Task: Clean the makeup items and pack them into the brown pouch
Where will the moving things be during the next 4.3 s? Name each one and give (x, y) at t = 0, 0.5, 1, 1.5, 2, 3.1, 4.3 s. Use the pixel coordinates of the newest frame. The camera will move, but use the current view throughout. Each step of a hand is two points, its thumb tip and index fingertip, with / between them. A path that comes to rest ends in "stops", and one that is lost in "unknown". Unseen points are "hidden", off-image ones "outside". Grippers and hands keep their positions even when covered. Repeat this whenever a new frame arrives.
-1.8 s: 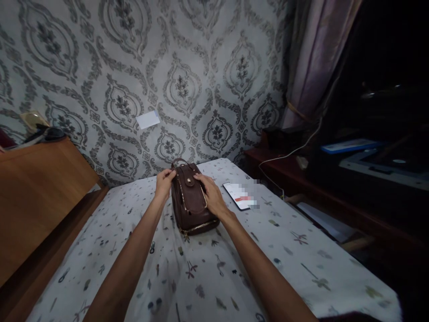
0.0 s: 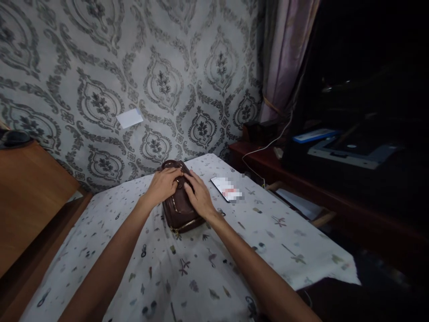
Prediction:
left hand: (173, 181)/(184, 175) (180, 166)/(181, 165) (180, 168)/(177, 166) (180, 167)/(181, 168) (183, 170)/(185, 170) (166, 169)/(163, 173) (167, 165)/(167, 169)

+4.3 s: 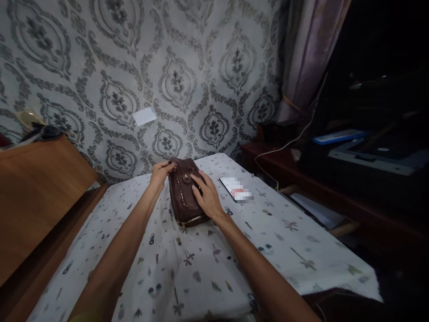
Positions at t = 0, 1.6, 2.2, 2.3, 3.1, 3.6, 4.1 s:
left hand: (177, 162)/(177, 165) (177, 174)/(173, 169) (174, 178)/(175, 171) (174, 176)/(174, 171) (175, 172)/(174, 171) stops
right hand: (194, 186)/(190, 175) (195, 183)/(195, 172) (195, 184)/(195, 172) (195, 184)/(195, 173) (195, 185)/(195, 172) (183, 198)/(179, 187) (182, 197)/(178, 184)

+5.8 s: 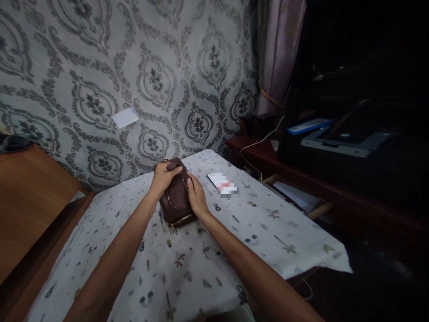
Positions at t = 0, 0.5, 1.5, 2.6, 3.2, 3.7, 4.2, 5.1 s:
left hand: (183, 167)/(177, 171) (172, 171)/(173, 167) (161, 173)/(160, 178) (181, 169)/(180, 175) (183, 176)/(179, 181) (164, 181)/(170, 176) (159, 180)/(161, 182) (161, 179)/(160, 184)
right hand: (188, 179)/(184, 172) (183, 183)/(187, 171) (170, 197)/(165, 189) (187, 183)/(187, 177) (187, 183)/(187, 175) (177, 189)/(186, 174) (171, 194)/(182, 175) (170, 195)/(180, 175)

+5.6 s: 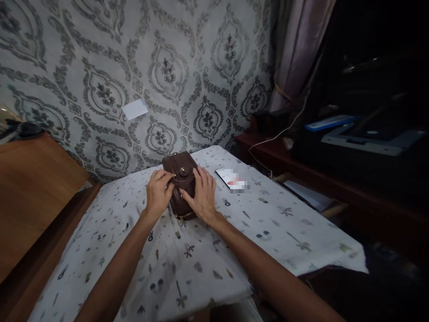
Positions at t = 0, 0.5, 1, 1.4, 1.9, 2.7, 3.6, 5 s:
left hand: (173, 179)/(177, 179) (173, 185)/(178, 180) (180, 189)/(178, 184) (181, 195)/(182, 193) (181, 192)/(178, 187) (173, 181)/(176, 179) (174, 192)/(171, 176) (190, 193)/(171, 176)
right hand: (182, 188)/(192, 168) (186, 186)/(192, 168) (196, 182)/(188, 177) (197, 187)/(189, 184) (195, 192)/(189, 184) (184, 196)/(193, 175) (186, 192)/(198, 174) (203, 183)/(201, 172)

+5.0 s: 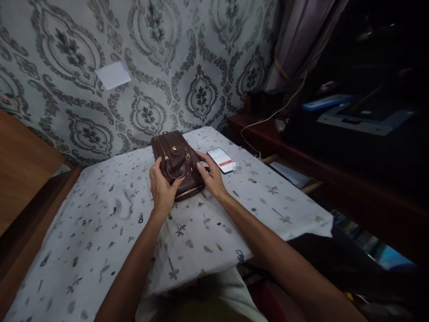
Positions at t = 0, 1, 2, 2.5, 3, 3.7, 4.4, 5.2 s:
left hand: (182, 174)/(161, 157) (181, 177)/(162, 158) (165, 162)/(169, 158) (166, 172)/(175, 164) (180, 172)/(183, 157) (187, 164)/(191, 162) (187, 173)/(193, 171) (166, 171)/(171, 167)
right hand: (196, 163)/(195, 152) (194, 169)/(193, 151) (179, 178)/(197, 151) (180, 177)/(196, 151) (183, 178)/(197, 151) (192, 168)/(197, 151) (192, 169)/(198, 151) (178, 179)/(199, 154)

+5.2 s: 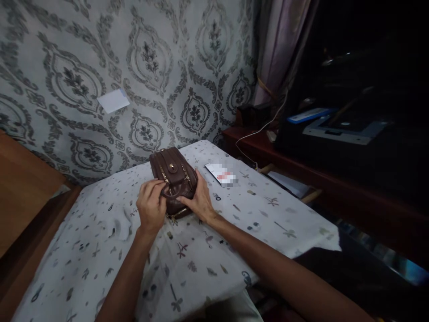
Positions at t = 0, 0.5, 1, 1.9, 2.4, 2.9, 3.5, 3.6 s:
left hand: (164, 189)/(168, 184) (163, 191)/(169, 187) (163, 198)/(171, 192) (183, 183)/(187, 182) (185, 181)/(188, 182) (188, 187)/(191, 186) (187, 190)/(192, 189) (187, 190)/(192, 189)
right hand: (176, 196)/(195, 169) (177, 195)/(195, 168) (177, 195)/(195, 168) (192, 185)/(192, 168) (192, 183)/(192, 168) (191, 182)/(192, 169) (187, 190)/(191, 168) (186, 192)/(191, 168)

